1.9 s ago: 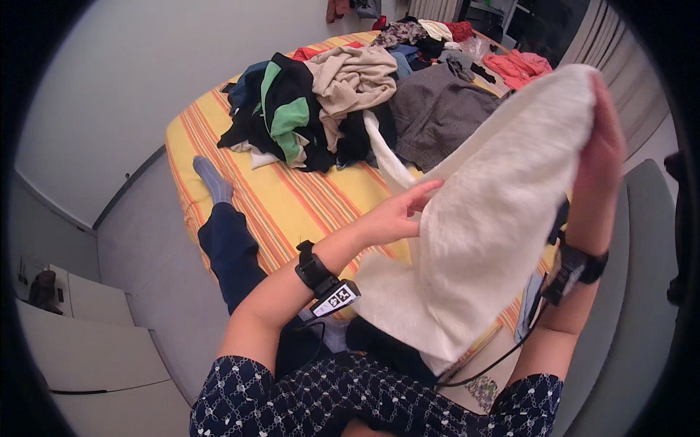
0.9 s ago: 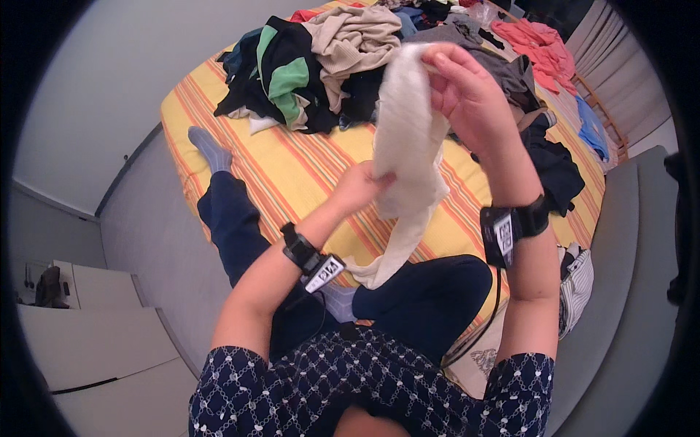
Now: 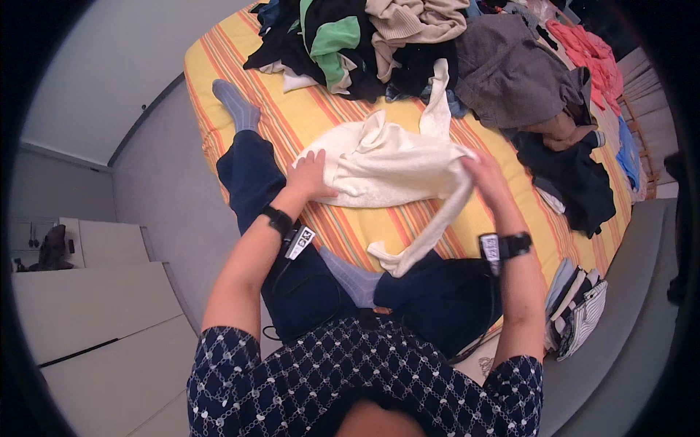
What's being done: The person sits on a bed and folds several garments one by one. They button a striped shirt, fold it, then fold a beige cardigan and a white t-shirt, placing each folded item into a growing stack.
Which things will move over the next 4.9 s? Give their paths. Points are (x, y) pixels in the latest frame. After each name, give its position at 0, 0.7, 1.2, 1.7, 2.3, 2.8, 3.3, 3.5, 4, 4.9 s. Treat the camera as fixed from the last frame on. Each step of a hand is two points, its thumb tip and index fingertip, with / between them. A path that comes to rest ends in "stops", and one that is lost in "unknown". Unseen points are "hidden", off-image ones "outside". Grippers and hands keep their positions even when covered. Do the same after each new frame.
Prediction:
white knit sweater: (388, 166) (393, 39) (392, 187) (390, 152) (395, 153) (380, 225) (398, 172) (409, 165) (410, 172) (409, 180)
left hand: (333, 184)/(320, 152) (87, 36)/(92, 24) outside (295, 178)/(293, 159) (255, 197)/(255, 190) (321, 186)/(321, 156) (336, 66)/(336, 73) (354, 56)/(355, 61) (367, 78)/(368, 72) (385, 219)/(388, 212)
right hand: (462, 160)/(456, 154) (613, 96)/(605, 81) (616, 220)/(620, 196) (530, 256)/(536, 248) (470, 244)/(470, 234) (437, 167)/(445, 172) (501, 112)/(499, 114) (496, 108)/(495, 111) (491, 140)/(494, 136) (564, 268)/(563, 270)

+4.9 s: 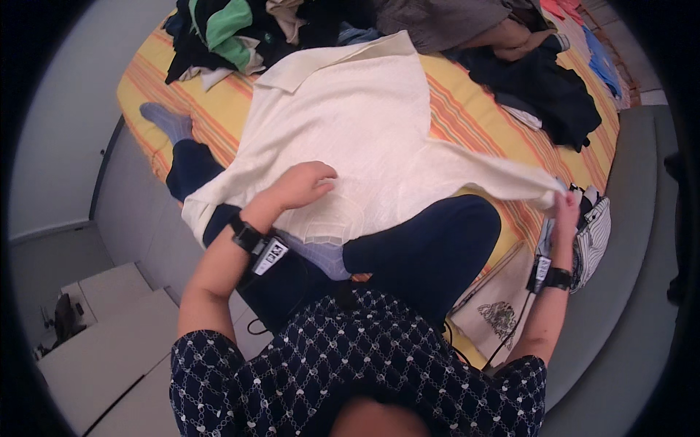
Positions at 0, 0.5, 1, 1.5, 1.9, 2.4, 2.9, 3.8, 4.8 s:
white knit sweater: (345, 137) (335, 144) (338, 142) (343, 136) (316, 146) (328, 145) (339, 142) (333, 162) (331, 151)
left hand: (327, 186)/(329, 178) (278, 238)/(274, 223) (305, 246)/(302, 236) (313, 209)/(296, 189) (296, 231)/(279, 203) (290, 224)/(281, 200) (272, 216)/(278, 204) (270, 254)/(275, 251) (232, 115)/(229, 101)
right hand: (556, 192)/(555, 194) (498, 145)/(498, 124) (437, 190)/(448, 186) (484, 285)/(508, 261) (455, 294)/(471, 266) (471, 269)/(482, 250) (525, 239)/(527, 222) (414, 249)/(410, 246) (404, 68)/(400, 59)

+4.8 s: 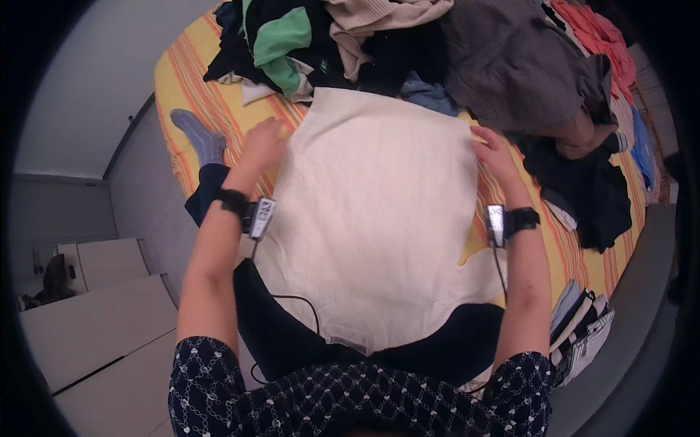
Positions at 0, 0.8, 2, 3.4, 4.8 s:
white knit sweater: (374, 213) (377, 213) (367, 220) (345, 208) (347, 216)
left hand: (282, 138)/(283, 121) (413, 243)/(416, 245) (150, 342)/(193, 326) (373, 277)/(360, 267) (330, 245)/(330, 247)
right hand: (472, 146)/(470, 133) (520, 250)/(524, 246) (455, 164)/(463, 164) (411, 144)/(422, 154) (402, 270)/(401, 257)

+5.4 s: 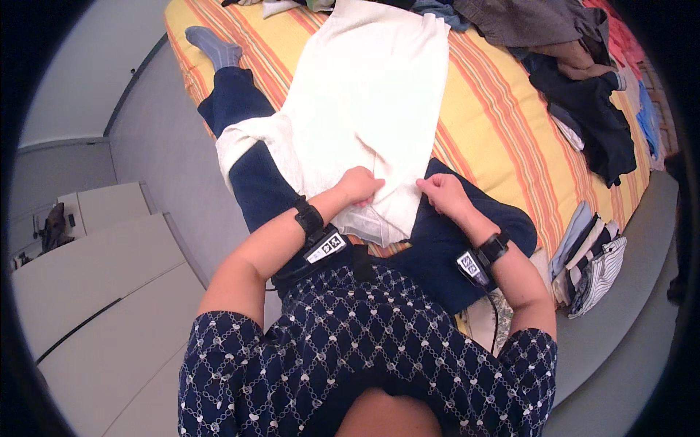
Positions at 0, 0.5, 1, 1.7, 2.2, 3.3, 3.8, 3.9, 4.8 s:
left hand: (385, 185)/(374, 197) (361, 134)/(353, 128) (380, 124)/(373, 121) (392, 104)/(393, 110) (396, 104)/(396, 108) (394, 169)/(397, 177) (408, 195)/(411, 197) (415, 202)/(418, 205) (425, 237)/(419, 231)
right hand: (414, 185)/(425, 196) (398, 189)/(400, 198) (401, 205)/(403, 203) (400, 172)/(404, 183) (393, 190)/(393, 194) (446, 61)/(452, 68) (442, 48)/(448, 51) (454, 50)/(458, 54) (415, 178)/(431, 168)

